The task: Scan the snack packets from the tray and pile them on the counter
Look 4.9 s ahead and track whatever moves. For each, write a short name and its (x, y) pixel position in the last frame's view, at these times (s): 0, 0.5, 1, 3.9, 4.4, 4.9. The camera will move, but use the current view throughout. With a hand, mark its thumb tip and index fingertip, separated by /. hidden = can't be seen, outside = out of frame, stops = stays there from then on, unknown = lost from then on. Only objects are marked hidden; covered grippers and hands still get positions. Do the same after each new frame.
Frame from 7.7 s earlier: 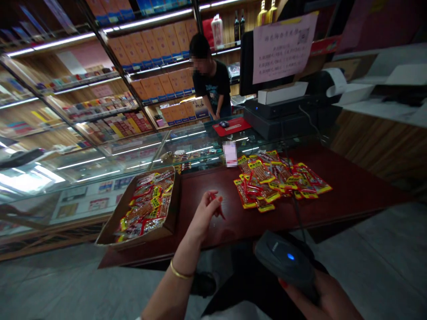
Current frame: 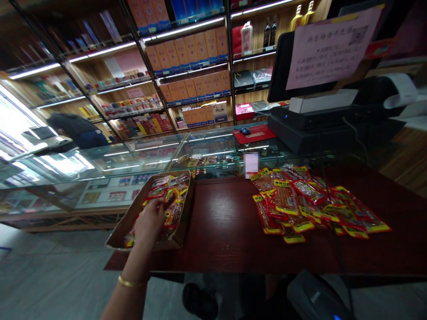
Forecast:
dark gray handheld barcode scanner: hidden hidden (295, 286) hidden (296, 278) (292, 273)
orange snack packet with yellow ends: (169, 199) (233, 226) (243, 235) (289, 202) stops
orange snack packet with yellow ends: hidden hidden hidden (236, 235) (245, 238) (248, 241)
left hand: (160, 206)/(162, 205) (220, 226)/(226, 222) (229, 235)/(235, 231) (229, 228)/(237, 223) (237, 233)/(243, 228) (242, 236)/(249, 233)

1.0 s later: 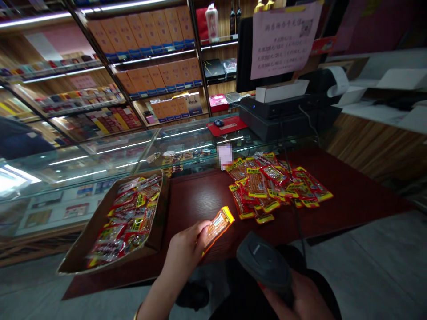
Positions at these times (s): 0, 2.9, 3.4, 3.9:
dark gray handheld barcode scanner: (264, 264) hidden (265, 257) (262, 253)
orange snack packet with yellow ends: (217, 228) (259, 189) stops
orange snack packet with yellow ends: hidden (212, 230) (220, 231) (223, 233)
left hand: (204, 231)/(211, 226) (204, 224)/(213, 217) (213, 227)/(219, 221) (217, 229)/(224, 225)

